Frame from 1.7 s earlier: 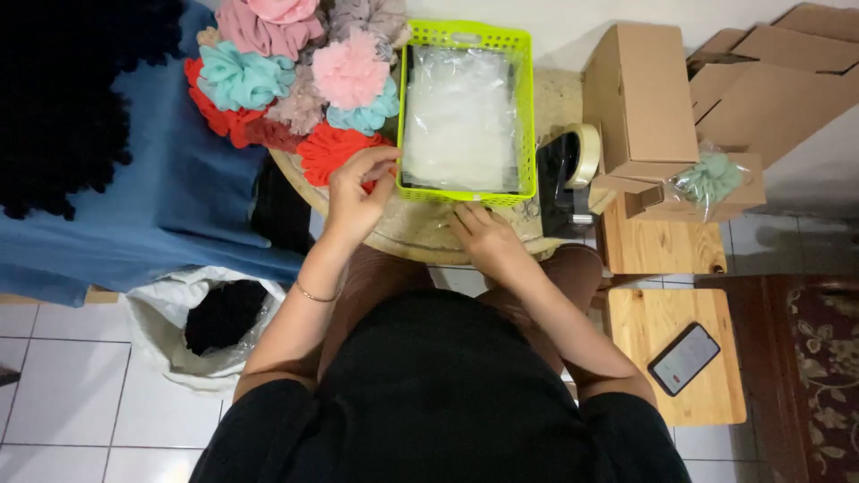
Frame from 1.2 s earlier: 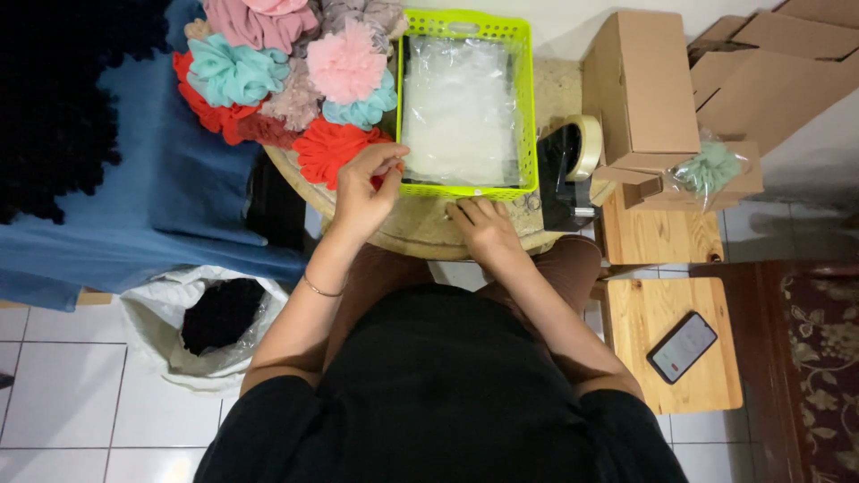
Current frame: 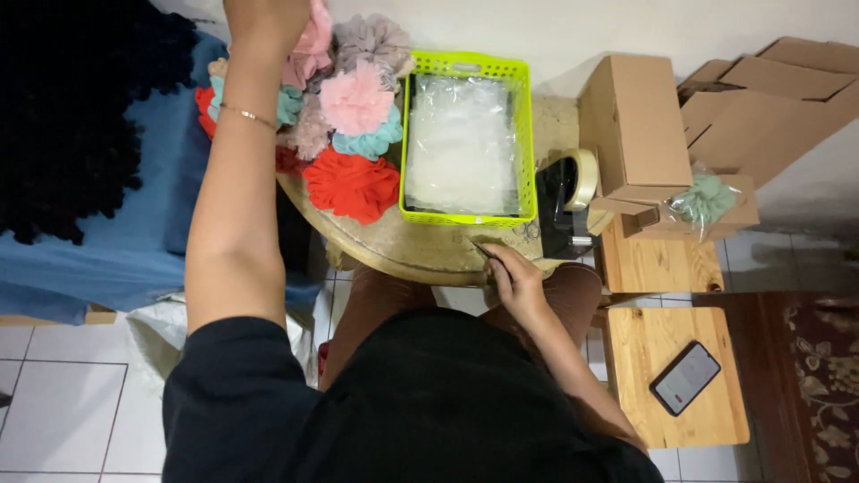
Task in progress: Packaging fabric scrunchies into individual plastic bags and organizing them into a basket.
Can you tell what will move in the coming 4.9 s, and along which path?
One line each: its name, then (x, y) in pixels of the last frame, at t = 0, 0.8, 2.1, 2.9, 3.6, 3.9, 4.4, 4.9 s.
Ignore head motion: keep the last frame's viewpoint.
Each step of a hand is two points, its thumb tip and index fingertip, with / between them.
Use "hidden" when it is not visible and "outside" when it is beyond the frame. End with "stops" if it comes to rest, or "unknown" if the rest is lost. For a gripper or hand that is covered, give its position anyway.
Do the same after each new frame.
light pink satin scrunchie: (313, 30) (468, 139) (465, 149) (468, 150) (465, 149) (465, 151) (468, 147) (470, 144)
small black thread snips: (485, 252) (500, 138) (489, 164) (494, 164) (501, 163) (490, 170) stops
left hand: (317, 13)/outside (464, 154)/(463, 111) (460, 158)/(462, 122) (461, 162)/(464, 119) (452, 167)/(465, 114) (451, 153)/(460, 112) (456, 169)/(466, 109) (454, 165)/(462, 105)
right hand: (495, 265)/(487, 246) (490, 141)/(481, 118) (470, 161)/(468, 143) (476, 160)/(473, 146) (483, 155)/(479, 142) (468, 167)/(460, 158) (472, 160)/(463, 151) (472, 156)/(465, 150)

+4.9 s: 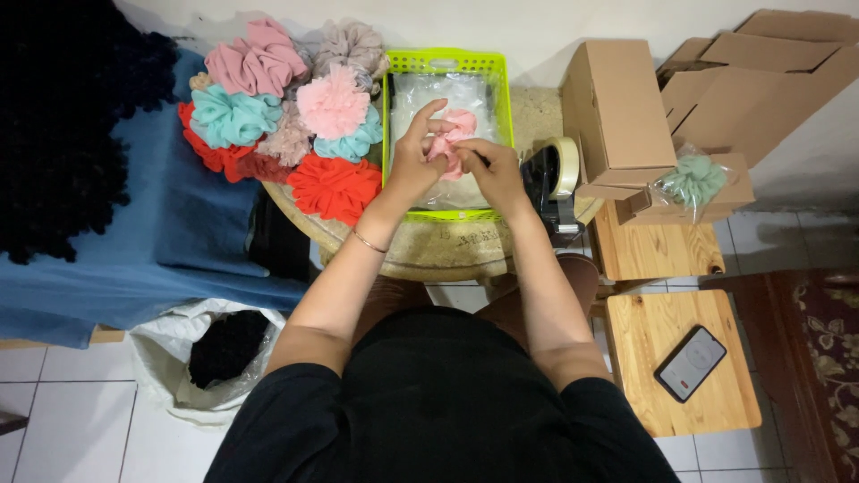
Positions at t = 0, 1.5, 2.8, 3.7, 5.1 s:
light pink satin scrunchie: (454, 140) (456, 140) (455, 149) (458, 163) (448, 141)
left hand: (441, 161)/(443, 101) (439, 161)/(431, 94) (445, 160)/(423, 103) (445, 123)/(458, 110) (443, 160)/(445, 103)
right hand: (458, 151)/(450, 146) (476, 142)/(466, 132) (468, 152)/(462, 147) (474, 146)/(467, 136) (479, 144)/(471, 134)

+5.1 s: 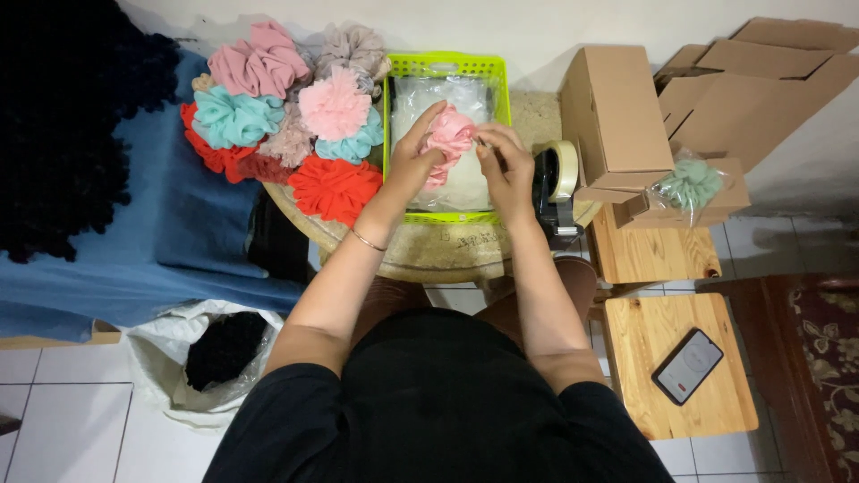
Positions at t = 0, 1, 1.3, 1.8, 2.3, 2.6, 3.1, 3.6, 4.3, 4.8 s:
small black thread snips: (491, 152) (495, 153) (487, 161) (477, 163) stops
right hand: (479, 143)/(472, 133) (488, 145)/(478, 137) (473, 155)/(464, 147) (458, 160)/(454, 147) (460, 155)/(455, 143) (462, 156)/(459, 144) (468, 158)/(460, 146) (457, 166)/(450, 154) (462, 158)/(459, 140) (464, 155)/(455, 149)

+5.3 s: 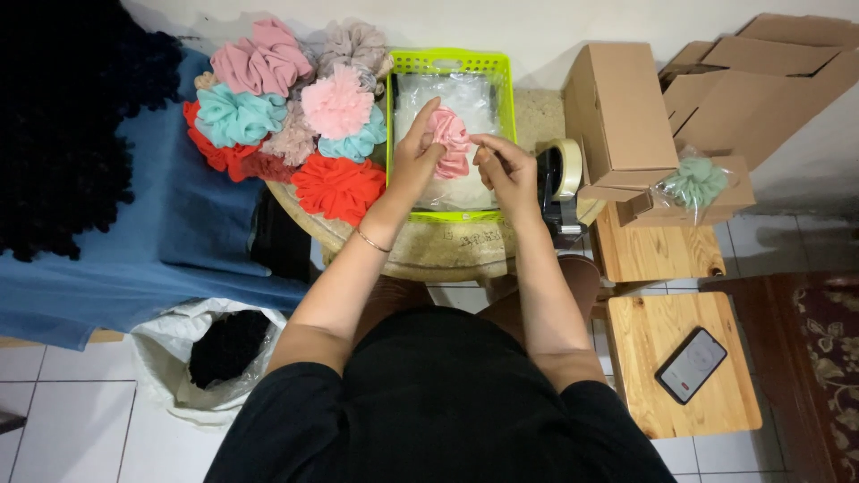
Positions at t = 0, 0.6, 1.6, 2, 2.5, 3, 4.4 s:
small black thread snips: (497, 158) (478, 169) (480, 161) (482, 158) (487, 158) (478, 163) (479, 164)
left hand: (438, 151)/(438, 101) (451, 148)/(440, 94) (445, 135)/(443, 92) (449, 155)/(450, 99) stops
right hand: (485, 153)/(474, 139) (461, 166)/(454, 169) (463, 158)/(457, 145) (469, 152)/(461, 142) (470, 148)/(462, 140) (460, 160)/(454, 148) (461, 166)/(455, 144)

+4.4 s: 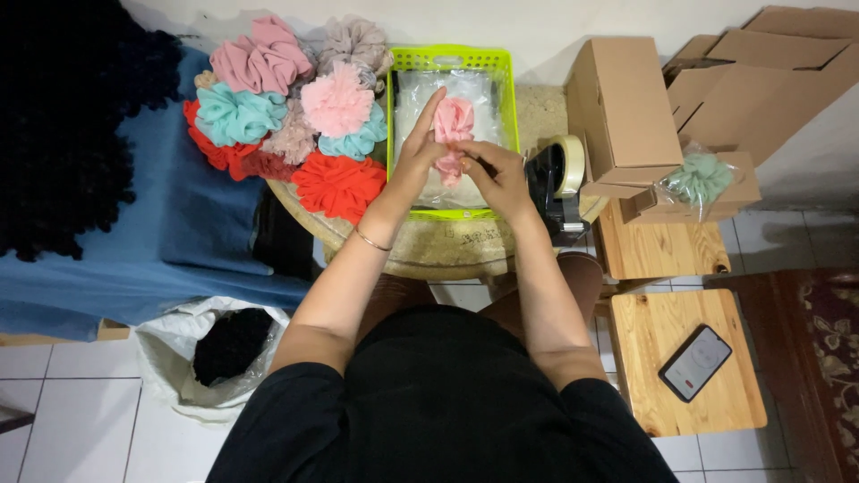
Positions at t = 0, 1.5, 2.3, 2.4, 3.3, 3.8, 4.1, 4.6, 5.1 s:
small black thread snips: (481, 164) (500, 164) (465, 148) (476, 155) (495, 150) (476, 169) (479, 160) stops
left hand: (445, 151)/(443, 89) (453, 157)/(437, 88) (444, 146)/(441, 92) (444, 148)/(439, 92) (453, 154)/(457, 112) (456, 139)/(458, 123) (450, 151)/(450, 97) (465, 160)/(447, 89) (446, 146)/(441, 94)
right hand: (463, 166)/(456, 144) (516, 131)/(495, 126) (465, 156)/(456, 135) (470, 153)/(457, 142) (484, 146)/(482, 124) (458, 165)/(452, 149) (464, 155)/(459, 142) (462, 161)/(462, 148) (470, 166)/(467, 146)

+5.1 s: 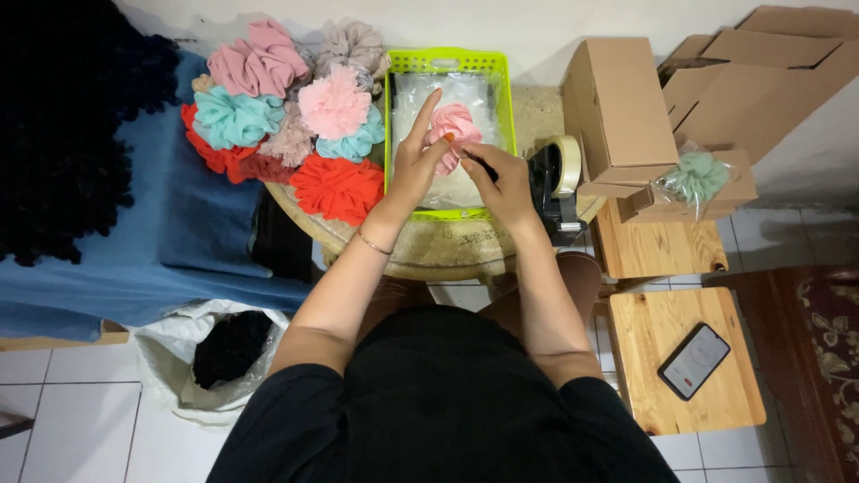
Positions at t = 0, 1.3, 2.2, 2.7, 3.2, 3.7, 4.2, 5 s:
light pink satin scrunchie: (454, 134) (454, 138) (459, 135) (458, 135) (460, 139) (458, 136) (460, 138) (465, 151)
left hand: (443, 145)/(437, 93) (449, 155)/(442, 90) (457, 169)/(452, 95) (447, 160)/(444, 97) (451, 164)/(448, 96) (451, 158)/(444, 97) stops

